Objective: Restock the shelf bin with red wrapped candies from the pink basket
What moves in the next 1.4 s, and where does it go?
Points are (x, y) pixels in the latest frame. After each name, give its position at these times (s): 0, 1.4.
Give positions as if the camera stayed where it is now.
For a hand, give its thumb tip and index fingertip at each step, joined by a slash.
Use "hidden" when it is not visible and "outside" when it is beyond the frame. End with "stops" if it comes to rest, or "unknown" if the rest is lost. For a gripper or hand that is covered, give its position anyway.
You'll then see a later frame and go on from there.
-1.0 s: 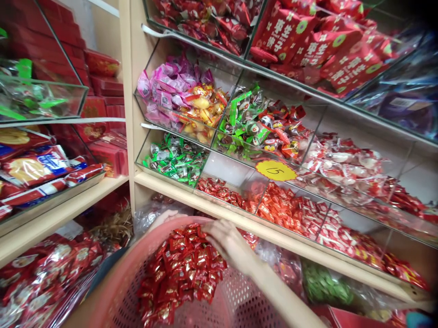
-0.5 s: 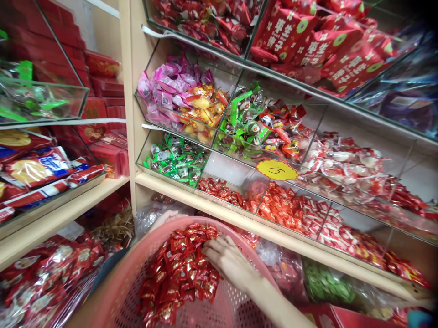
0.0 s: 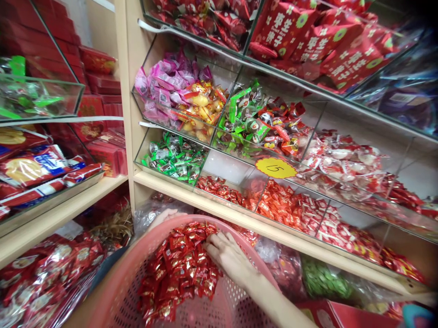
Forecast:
right hand: (208, 251)/(205, 252) (207, 254)/(197, 247)

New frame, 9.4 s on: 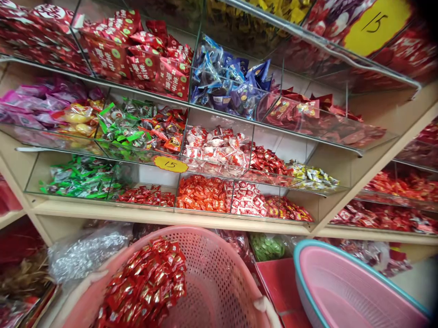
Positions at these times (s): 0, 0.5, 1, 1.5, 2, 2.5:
pink perforated plastic basket: hidden hidden (181, 271) (175, 273) (166, 288) (166, 296)
small orange wrapped candy: hidden hidden hidden (212, 203) (203, 217) (187, 271)

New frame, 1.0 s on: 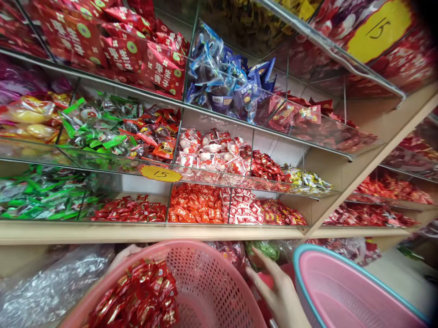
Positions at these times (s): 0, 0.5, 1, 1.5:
pink perforated plastic basket: (174, 296) (167, 299) (157, 323) outside
small orange wrapped candy: hidden (208, 212) (199, 232) (181, 294)
right hand: (244, 264)/(242, 248) (207, 223)/(200, 216) (201, 238)/(197, 234) (184, 300)/(180, 298)

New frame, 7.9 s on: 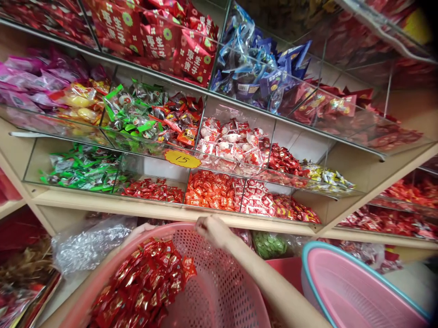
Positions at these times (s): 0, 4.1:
pink perforated plastic basket: (174, 287) (166, 306)

